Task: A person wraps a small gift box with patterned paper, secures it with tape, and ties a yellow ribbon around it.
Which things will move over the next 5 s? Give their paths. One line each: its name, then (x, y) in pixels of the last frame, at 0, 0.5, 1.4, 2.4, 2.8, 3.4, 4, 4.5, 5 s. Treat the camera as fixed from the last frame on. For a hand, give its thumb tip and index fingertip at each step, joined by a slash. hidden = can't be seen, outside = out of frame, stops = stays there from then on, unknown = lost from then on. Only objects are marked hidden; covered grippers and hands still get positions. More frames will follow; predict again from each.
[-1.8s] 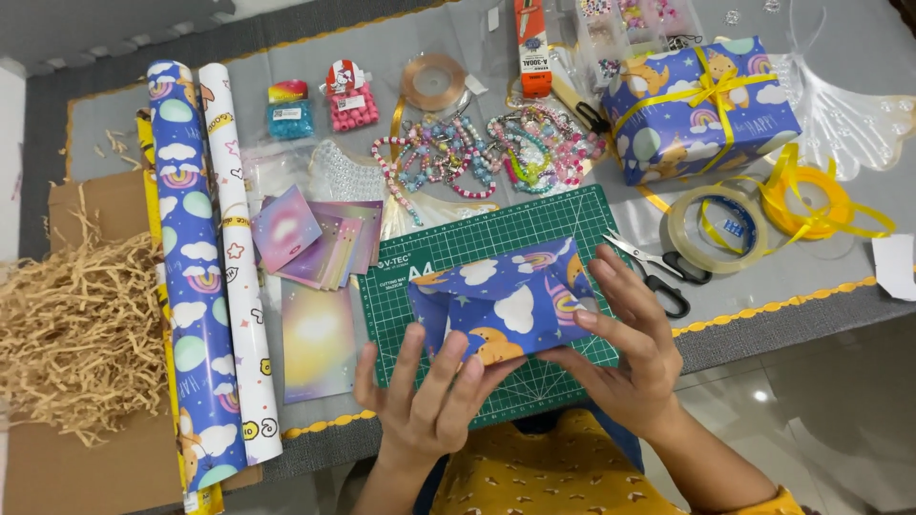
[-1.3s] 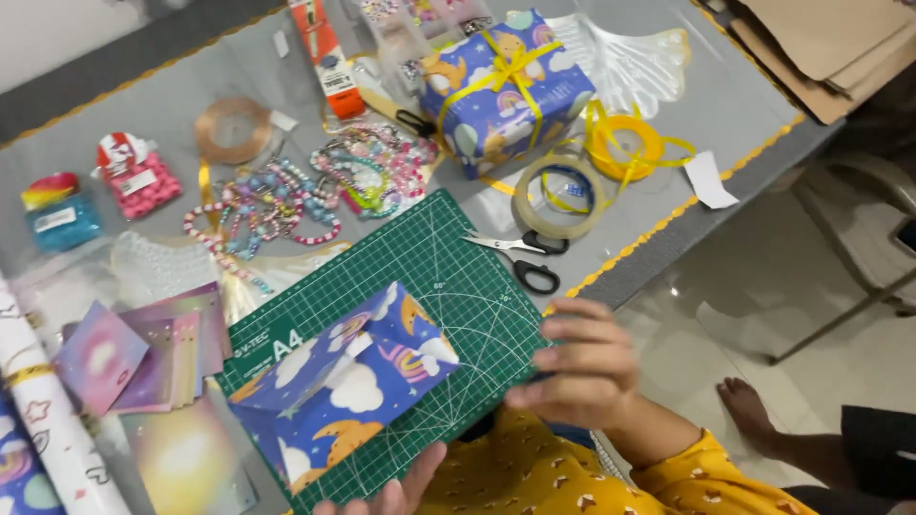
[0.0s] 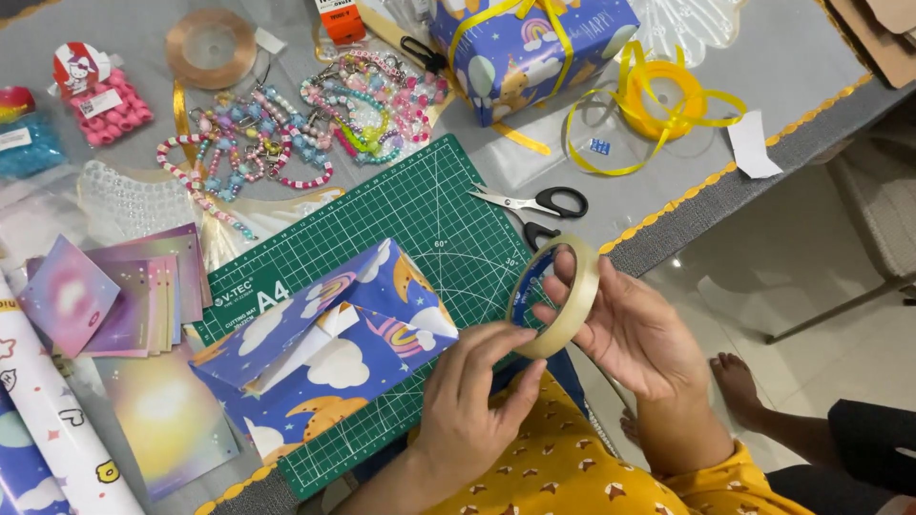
roll of clear tape: (554, 296) (564, 296) (571, 337) (546, 343) (537, 350) (533, 350) (556, 349) (533, 368) (536, 362)
left hand: (543, 366)/(528, 333) (530, 361)/(516, 328) (534, 460)/(547, 439) (543, 448)/(545, 419) (545, 450)/(540, 421) (560, 426)/(541, 391) (541, 421)/(538, 397) (519, 417)/(544, 375) (504, 430)/(539, 375)
right hand: (606, 266)/(560, 257) (578, 348)/(562, 274) (540, 413)/(531, 374) (563, 407)/(549, 324) (568, 399)/(533, 320) (554, 418)/(530, 342) (602, 364)/(552, 314) (588, 367)/(579, 357) (584, 319)/(589, 322)

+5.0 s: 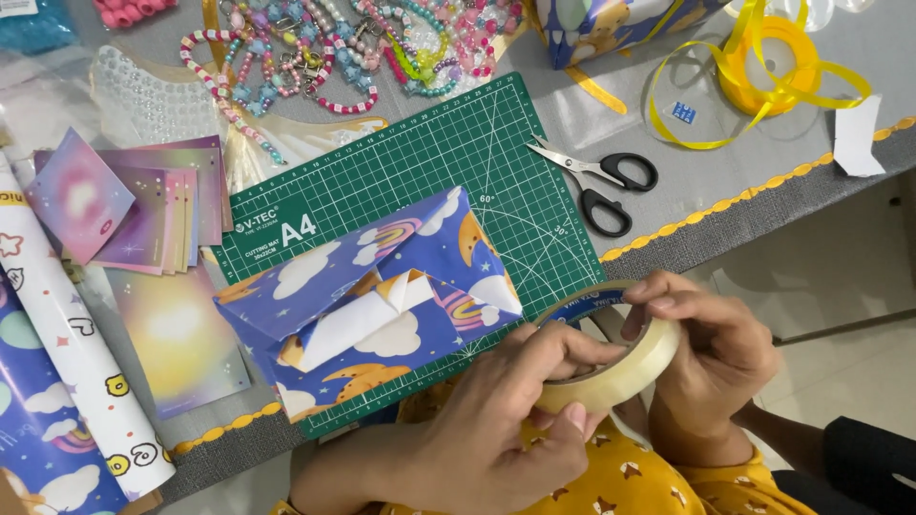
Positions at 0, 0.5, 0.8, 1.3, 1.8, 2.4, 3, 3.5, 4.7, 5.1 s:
roll of clear tape: (601, 348) (609, 353) (578, 317) (580, 349) (579, 354) (576, 351) (628, 430) (644, 380) (606, 376) (604, 379)
left hand: (570, 421)/(611, 364) (575, 419)/(607, 408) (582, 391)/(581, 369) (576, 417)/(598, 375) (558, 416)/(606, 391) (555, 419)/(610, 414) (633, 442)/(614, 449) (607, 420)/(636, 438) (600, 424)/(614, 444) (579, 438)/(557, 438)
right hand: (652, 307)/(658, 310) (625, 309)/(643, 287) (618, 384)/(637, 326) (659, 349)/(644, 333) (662, 338)/(645, 316) (630, 299)/(623, 294) (615, 394)/(567, 345) (699, 353)/(670, 331) (671, 362)/(641, 348) (663, 387)/(635, 369)

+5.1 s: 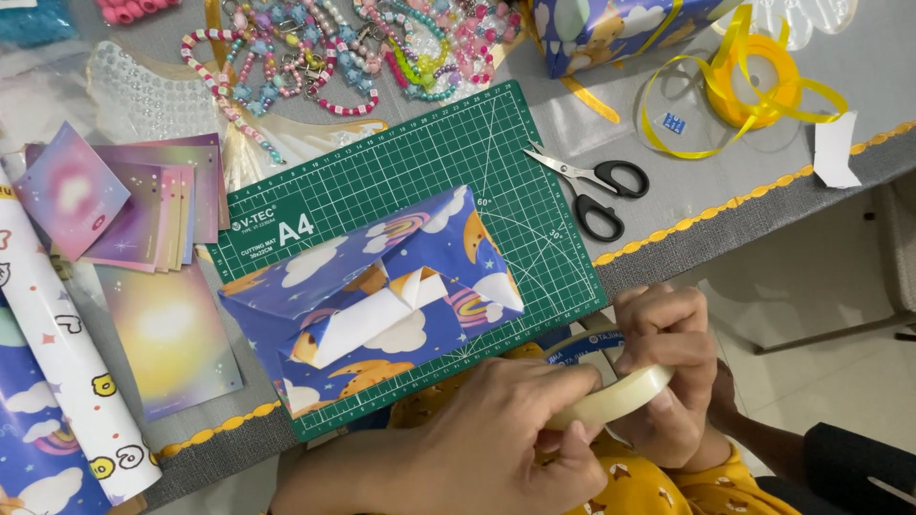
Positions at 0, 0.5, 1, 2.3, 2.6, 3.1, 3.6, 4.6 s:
roll of clear tape: (601, 379) (599, 386) (618, 378) (570, 340) (558, 346) (561, 342) (564, 368) (570, 377)
left hand: (577, 437)/(556, 436) (589, 441)/(570, 443) (599, 457)/(615, 449) (617, 411)/(595, 329) (616, 393)/(596, 308) (631, 398)/(614, 324) (631, 440)/(635, 314) (619, 447)/(617, 289)
right hand: (657, 387)/(630, 370) (657, 390)/(629, 374) (665, 361)/(648, 327) (631, 398)/(660, 395) (637, 383)/(652, 358) (642, 333)/(630, 340) (682, 346)/(651, 348) (627, 344)/(627, 343)

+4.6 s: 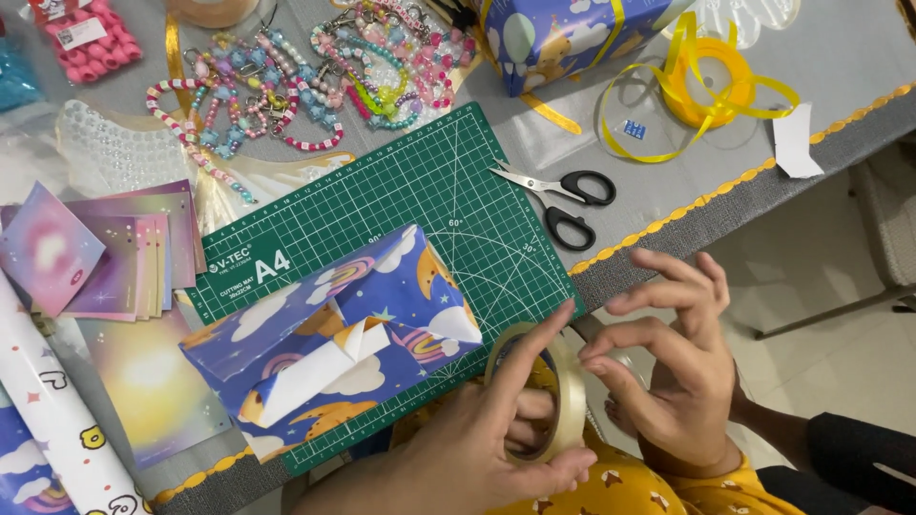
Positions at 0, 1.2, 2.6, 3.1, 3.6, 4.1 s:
roll of clear tape: (535, 393) (537, 412) (520, 401) (521, 399) (536, 397) (619, 319)
black-handled scissors: (558, 197) (558, 197) (653, 411) (651, 410) (586, 218) (587, 228)
left hand: (586, 460)/(576, 302) (579, 464)/(619, 346) (567, 473)/(605, 346) (568, 469)/(604, 340) (582, 464)/(606, 319) (599, 459)/(543, 337)
right hand: (590, 355)/(591, 354) (599, 356)/(679, 314) (692, 470)/(641, 391) (679, 465)/(642, 394) (620, 241)/(597, 213) (675, 290)/(665, 276)

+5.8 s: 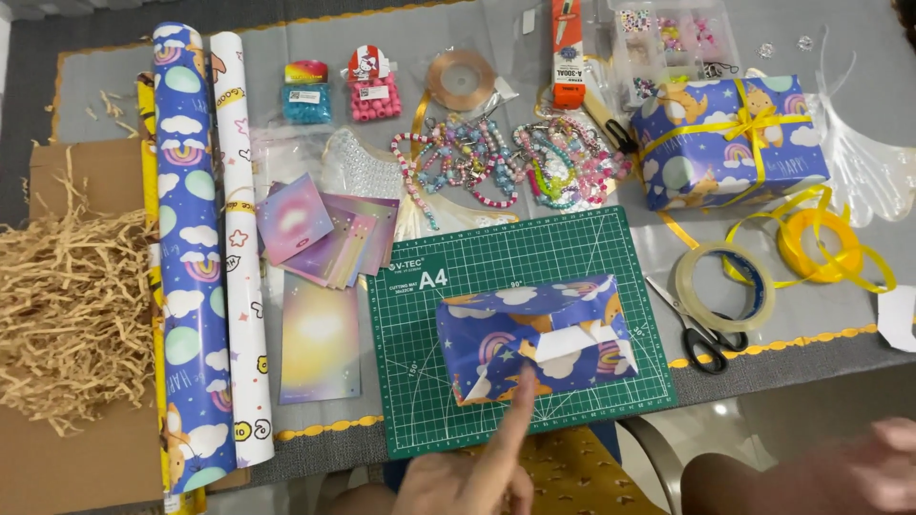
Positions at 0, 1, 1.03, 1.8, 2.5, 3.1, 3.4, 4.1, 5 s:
blue patterned gift box without ribbon: (535, 340) (534, 332) (533, 331) (535, 330) (522, 310) (525, 335) (531, 351) (512, 378) (513, 380)
left hand: outside/(539, 388) (495, 324)/(488, 265) (495, 324)/(492, 265) (538, 387)/(509, 291) (557, 387)/(530, 320) (599, 428)/(555, 371) (565, 510)/(557, 377) (590, 481)/(564, 371) (596, 483)/(563, 375)
right hand: (884, 428)/(877, 433) (571, 332)/(634, 199) (570, 331)/(631, 196) (573, 355)/(606, 200) (586, 325)/(580, 325) (576, 349)/(613, 271) (566, 333)/(590, 259) (582, 326)/(588, 338) (565, 333)/(570, 343)

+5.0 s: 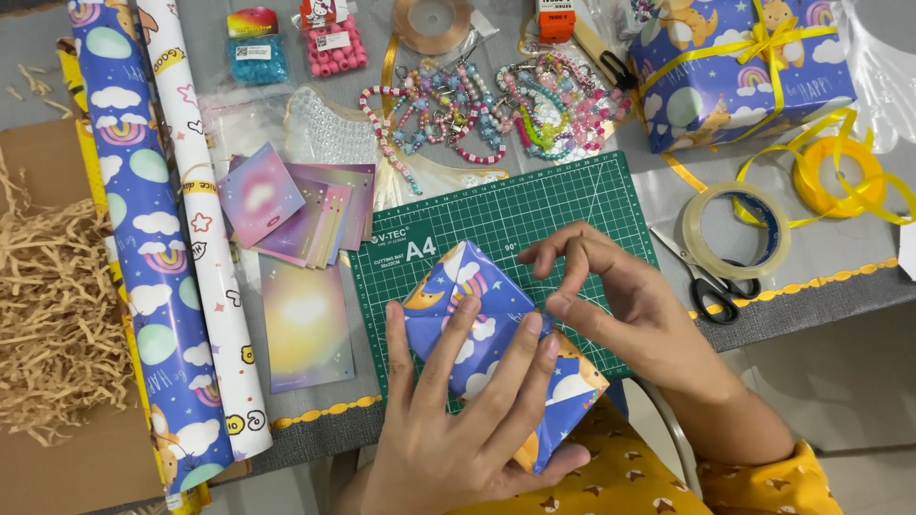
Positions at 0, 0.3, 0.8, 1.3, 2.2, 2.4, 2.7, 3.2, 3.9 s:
blue patterned gift box without ribbon: (501, 353) (502, 353) (501, 353) (501, 351) (496, 353) (494, 351) (496, 350) (499, 340) (558, 288)
left hand: (596, 456)/(555, 344) (595, 456)/(554, 347) (590, 462)/(538, 364) (586, 456)/(537, 369) (581, 447)/(534, 364) (580, 450)/(532, 364) (587, 449)/(533, 361) (584, 473)/(516, 333) (478, 325)/(432, 252)
right hand: (555, 297)/(562, 308) (545, 310)/(563, 310) (539, 309)/(557, 308) (541, 300)/(553, 310) (576, 310)/(548, 282) (642, 365)/(538, 310) (621, 416)/(542, 315) (583, 472)/(571, 289) (695, 284)/(701, 230)

